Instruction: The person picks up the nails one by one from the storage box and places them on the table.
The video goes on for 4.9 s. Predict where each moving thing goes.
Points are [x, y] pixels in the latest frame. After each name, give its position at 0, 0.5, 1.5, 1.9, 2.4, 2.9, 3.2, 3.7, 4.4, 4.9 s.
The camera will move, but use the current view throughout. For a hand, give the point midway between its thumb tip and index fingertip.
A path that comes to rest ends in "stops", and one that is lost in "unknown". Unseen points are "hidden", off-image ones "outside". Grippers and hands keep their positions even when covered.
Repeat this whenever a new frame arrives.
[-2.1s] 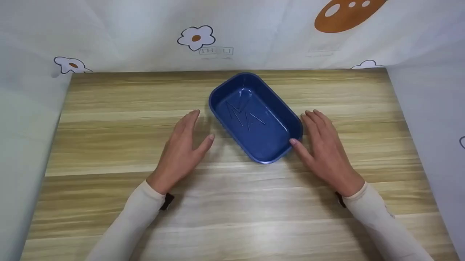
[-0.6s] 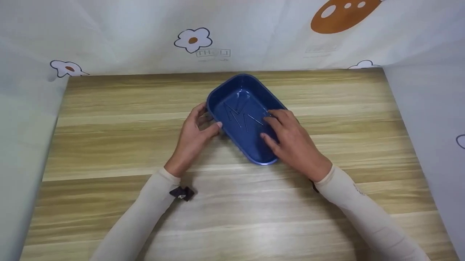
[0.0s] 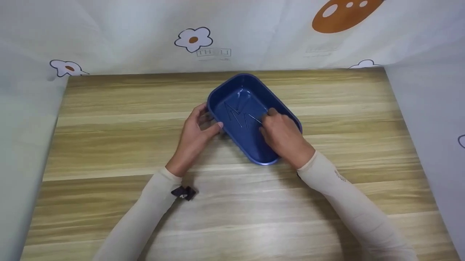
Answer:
steel nail: [255, 119] [256, 119] [254, 121] [261, 124] [265, 132] [268, 145] [267, 153] [268, 166] [264, 180] [261, 188]
right hand: [261, 128] [267, 125] [264, 128] [271, 131] [276, 141] [279, 152] [278, 161] [278, 173] [275, 186] [270, 191]

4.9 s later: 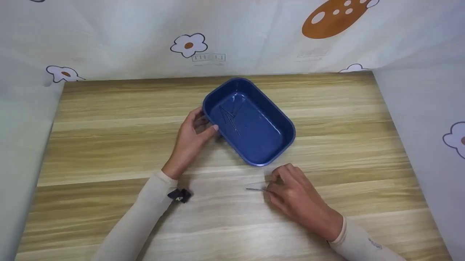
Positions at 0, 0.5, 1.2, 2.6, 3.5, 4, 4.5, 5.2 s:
right hand: [266, 192] [263, 191] [259, 191] [247, 126] [239, 133] [239, 135] [246, 129] [252, 135]

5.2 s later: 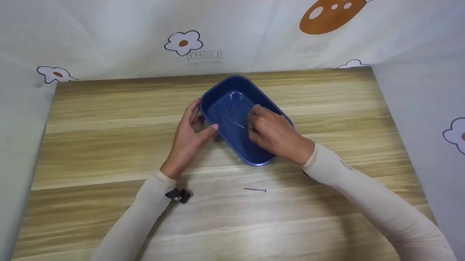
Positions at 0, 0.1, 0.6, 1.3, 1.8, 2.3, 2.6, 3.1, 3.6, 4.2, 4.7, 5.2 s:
steel nail: [240, 125] [241, 128] [249, 137] [248, 160] [245, 171] [242, 189] [241, 197] stops
right hand: [250, 134] [251, 136] [261, 145] [259, 166] [256, 177] [251, 191] [249, 197] [249, 199] [248, 198] [254, 180] [255, 155] [253, 136]

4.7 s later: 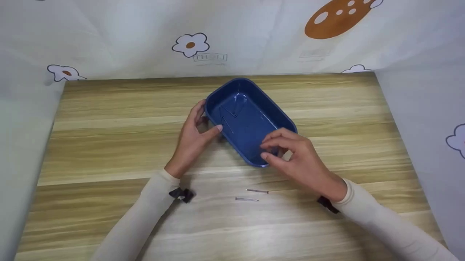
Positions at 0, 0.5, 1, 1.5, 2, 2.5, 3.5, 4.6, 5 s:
right hand: [259, 156] [256, 137] [250, 122] [245, 110] [235, 103] [230, 103] [232, 115] stops

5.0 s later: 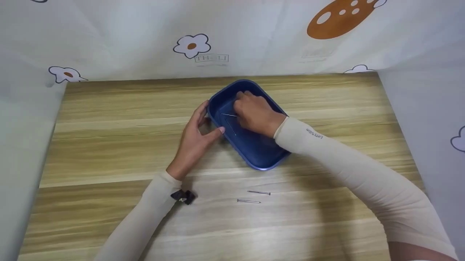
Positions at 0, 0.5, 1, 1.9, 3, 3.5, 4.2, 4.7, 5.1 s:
steel nail: [230, 115] [229, 114] [239, 110] [250, 119] [266, 150] [263, 177] [255, 194] [261, 183] [264, 179]
right hand: [238, 117] [237, 113] [246, 111] [257, 123] [275, 162] [269, 187] [266, 204] [269, 192] [271, 188]

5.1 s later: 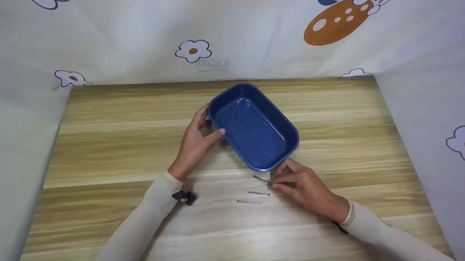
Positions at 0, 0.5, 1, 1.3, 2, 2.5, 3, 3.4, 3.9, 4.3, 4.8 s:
right hand: [270, 188] [271, 186] [273, 186] [273, 187] [275, 175] [275, 156] [267, 139] [259, 131] [249, 121] [242, 113] [233, 105]

